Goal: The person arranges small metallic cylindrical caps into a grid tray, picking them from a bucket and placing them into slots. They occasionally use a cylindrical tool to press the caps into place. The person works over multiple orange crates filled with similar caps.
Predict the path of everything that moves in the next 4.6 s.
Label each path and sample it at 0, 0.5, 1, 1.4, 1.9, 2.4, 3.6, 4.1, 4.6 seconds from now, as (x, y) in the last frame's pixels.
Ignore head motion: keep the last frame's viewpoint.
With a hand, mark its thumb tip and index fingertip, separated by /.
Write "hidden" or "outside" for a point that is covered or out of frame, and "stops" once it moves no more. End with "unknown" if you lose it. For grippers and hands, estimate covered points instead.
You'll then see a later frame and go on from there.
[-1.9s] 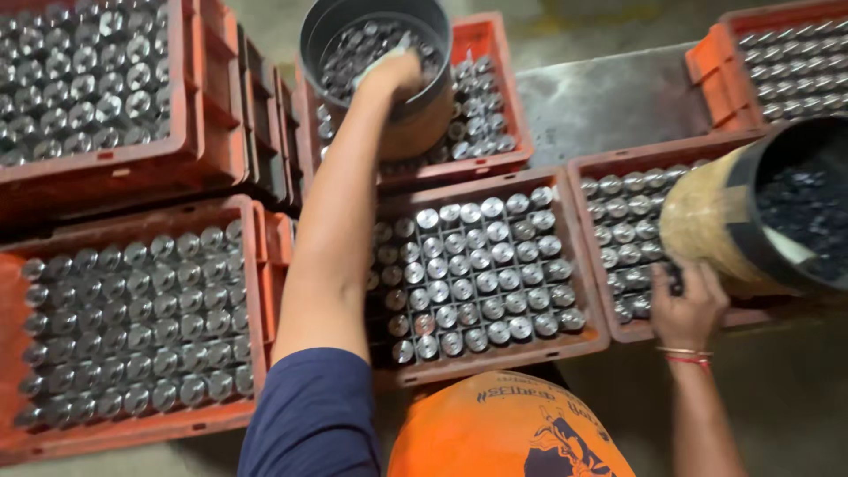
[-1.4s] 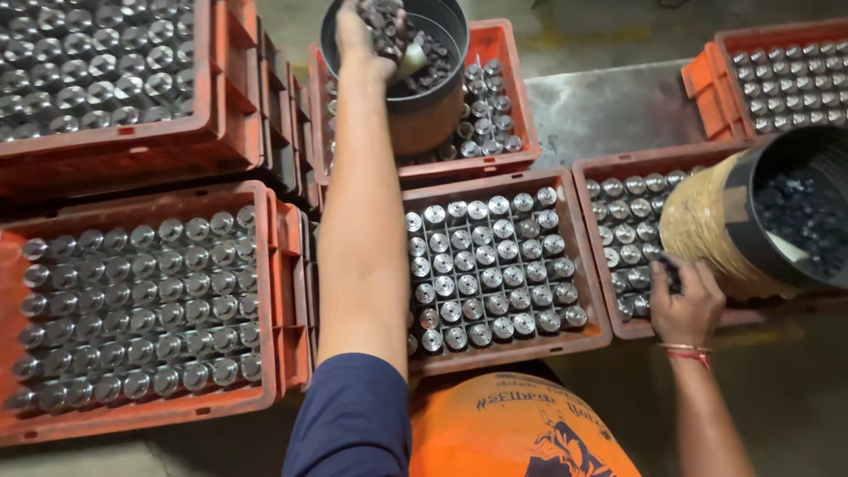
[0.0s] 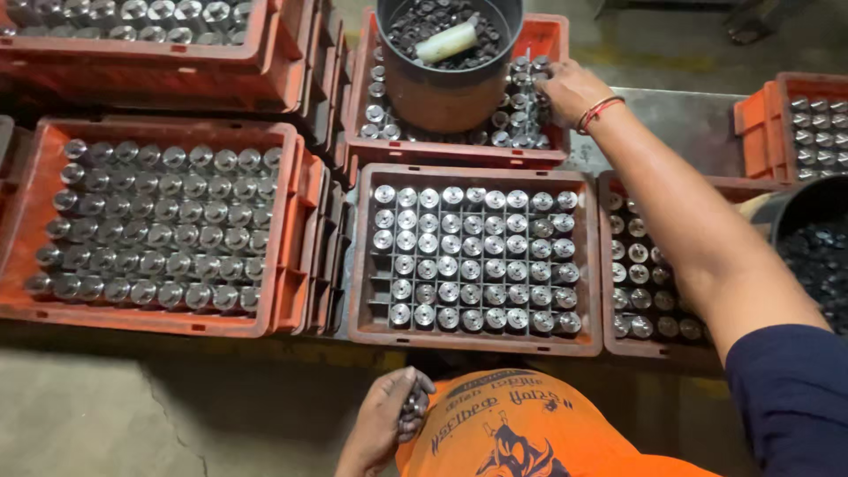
handful of small dark metal caps: (413, 408) (377, 417) (369, 411) (352, 390) (361, 384) (395, 349) (339, 334) (327, 336) (342, 334)
small metal cylinder: (543, 76) (519, 96) (510, 102) (504, 94) hidden hidden hidden hidden hidden
left hand: (410, 371)/(426, 391) (374, 380)/(390, 399) (369, 373)/(384, 394) (355, 356)/(369, 376) (363, 347)/(378, 369) (392, 321)/(398, 329) (347, 333)/(343, 337) (325, 337)/(327, 339) (345, 328)/(346, 334)
right hand: (554, 107)/(540, 91) (534, 106)/(522, 108) (527, 106)/(523, 101) (520, 101)/(517, 95) (559, 59)/(562, 50) (412, 301)/(411, 282) (357, 208)/(361, 201) (351, 198)/(348, 188) (371, 231)/(352, 199)

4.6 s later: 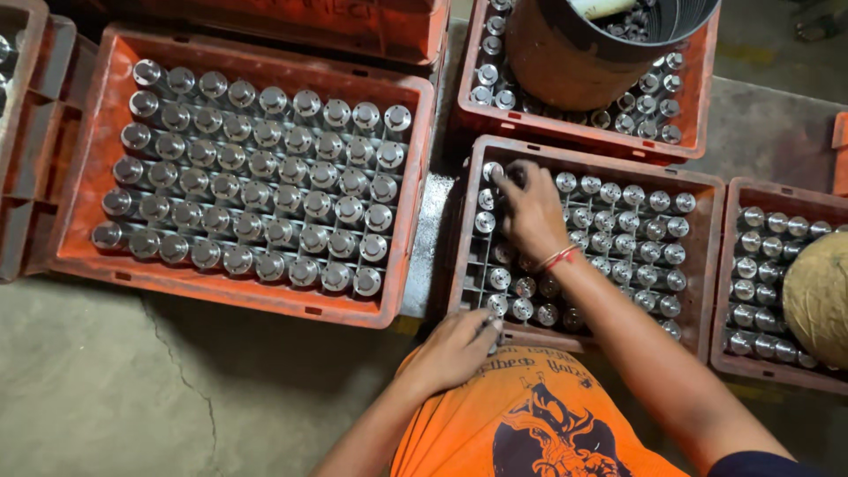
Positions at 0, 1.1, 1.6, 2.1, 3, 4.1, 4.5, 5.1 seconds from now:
handful of small dark metal caps: (489, 329) (505, 338) (488, 330) (479, 330) (489, 343) (515, 338) (513, 333) (507, 337)
left hand: (498, 324)/(490, 328) (512, 347)/(500, 340) (496, 314)/(503, 314) (498, 327)/(502, 331) (503, 331)/(510, 336) (531, 327)/(522, 342) (531, 320)/(516, 339) (518, 340)/(509, 337)
right hand: (511, 212)/(497, 174) (519, 229)/(499, 204) (508, 316)/(505, 305) (496, 236)/(494, 225) (531, 343)/(512, 324) (538, 343)/(523, 320) (530, 339)/(531, 322) (546, 220)/(526, 199)

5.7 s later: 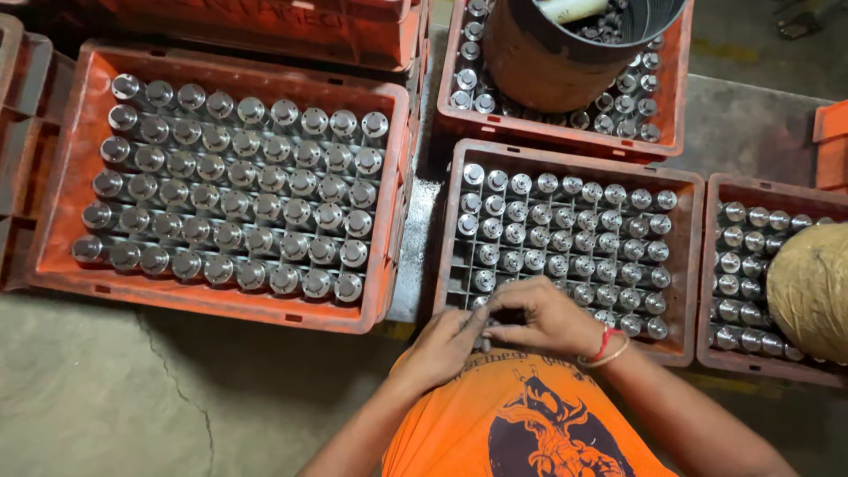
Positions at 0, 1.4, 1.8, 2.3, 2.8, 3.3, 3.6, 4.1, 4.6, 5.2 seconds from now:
handful of small dark metal caps: (480, 333) (480, 371) (520, 381) (524, 414) (491, 404) (460, 375) (465, 367) (456, 369) (447, 373) (455, 373)
left hand: (485, 312)/(483, 341) (497, 368)/(483, 370) (519, 354)/(527, 381) (516, 383)/(531, 405) (499, 397)/(507, 393) (476, 349)/(478, 370) (483, 359)/(489, 377) (474, 353)/(465, 381) (457, 355)/(453, 381) (466, 356)/(463, 383)
right hand: (489, 335)/(487, 317) (502, 261)/(495, 235) (500, 264)/(508, 250) (545, 426)/(537, 403) (506, 280)/(501, 270) (494, 316)/(481, 290) (485, 369)/(474, 358) (481, 290)/(485, 276) (481, 299)/(484, 291) (471, 364)/(464, 336)

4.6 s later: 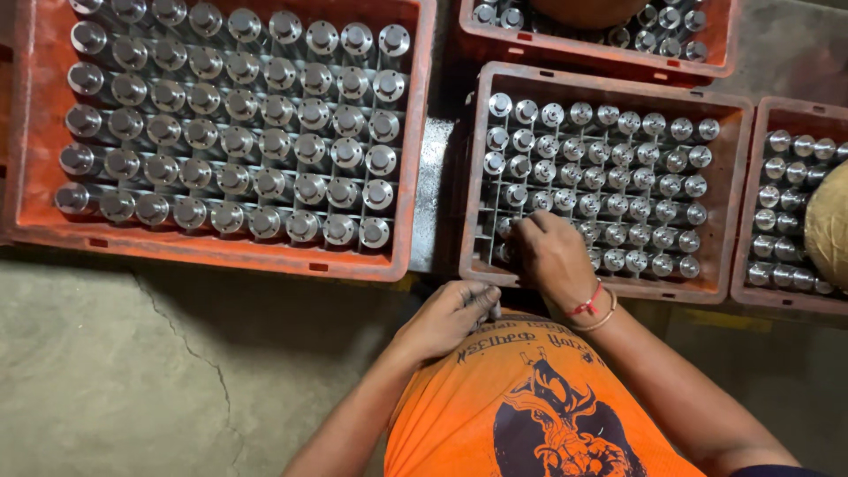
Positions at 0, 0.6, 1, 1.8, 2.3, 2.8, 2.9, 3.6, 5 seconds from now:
handful of small dark metal caps: (486, 311) (493, 312) (494, 319) (470, 304) (487, 319) (492, 292) (499, 296) (529, 295) (550, 276)
left hand: (498, 293)/(492, 320) (506, 294)/(501, 322) (508, 327)/(501, 323) (484, 301)/(474, 296) (492, 321)/(495, 317) (505, 288)/(494, 287) (512, 291)/(497, 287) (531, 279)/(541, 280) (561, 249)/(566, 267)
right hand: (519, 234)/(522, 226) (517, 301)/(508, 272) (518, 264)/(521, 247) (488, 323)/(485, 294) (546, 262)/(545, 249) (527, 292)/(525, 268) (524, 303)/(521, 277) (556, 235)/(571, 234) (589, 209)/(583, 198)

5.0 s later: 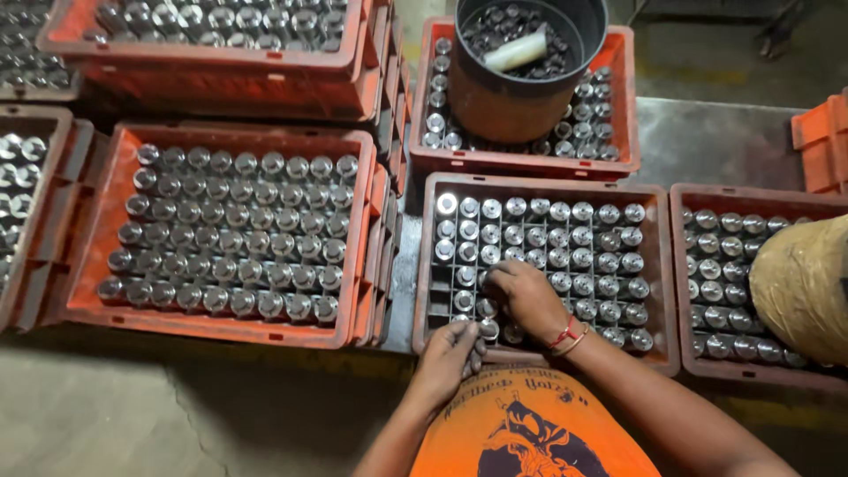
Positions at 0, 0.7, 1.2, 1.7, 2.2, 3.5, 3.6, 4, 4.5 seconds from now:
handful of small dark metal caps: (469, 351) (471, 325) (490, 332) (485, 319) (491, 317) (485, 313) (488, 327) (483, 322) (481, 314)
left hand: (476, 325)/(484, 342) (476, 317)/(478, 310) (496, 318)/(490, 326) (479, 318)/(491, 306) (499, 323)/(483, 295) (483, 296)/(477, 276) (491, 303)/(482, 271) (490, 316)/(489, 300) (487, 297)/(490, 297)
right hand: (499, 288)/(494, 279) (489, 276)/(490, 272) (501, 310)/(500, 307) (510, 262)/(494, 244) (502, 310)/(500, 307) (501, 262)/(492, 243) (504, 305)/(487, 285) (495, 232)/(502, 220) (512, 220)/(498, 200)

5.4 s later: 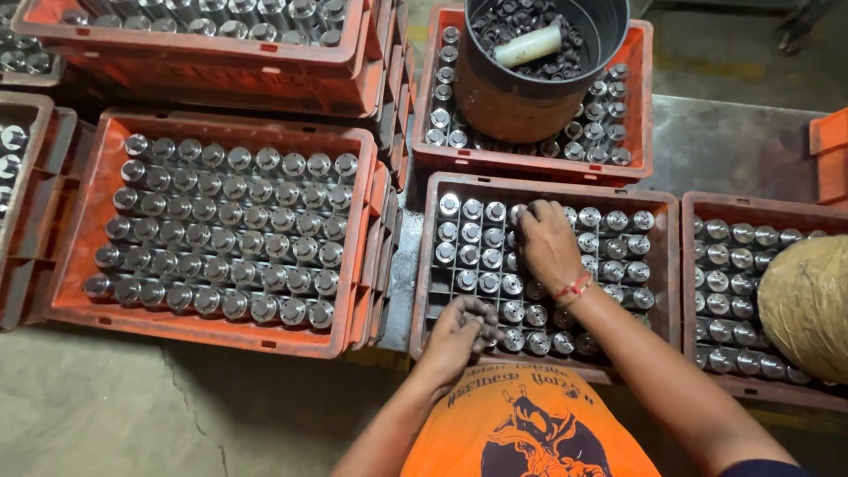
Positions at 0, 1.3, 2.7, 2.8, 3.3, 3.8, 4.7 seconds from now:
handful of small dark metal caps: (477, 329) (497, 340) (470, 334) (473, 337) (467, 337) (477, 298) (442, 334)
left hand: (482, 321)/(486, 311) (505, 318)/(517, 319) (476, 317)/(472, 296) (483, 321)/(480, 300) (465, 331)/(476, 333) (477, 299)/(481, 269) (443, 326)/(458, 315)
right hand: (523, 225)/(521, 212) (507, 326)/(505, 307) (477, 341)/(472, 307) (483, 336)/(480, 320) (496, 278)/(499, 261) (500, 323)/(497, 290) (505, 290)/(511, 277)

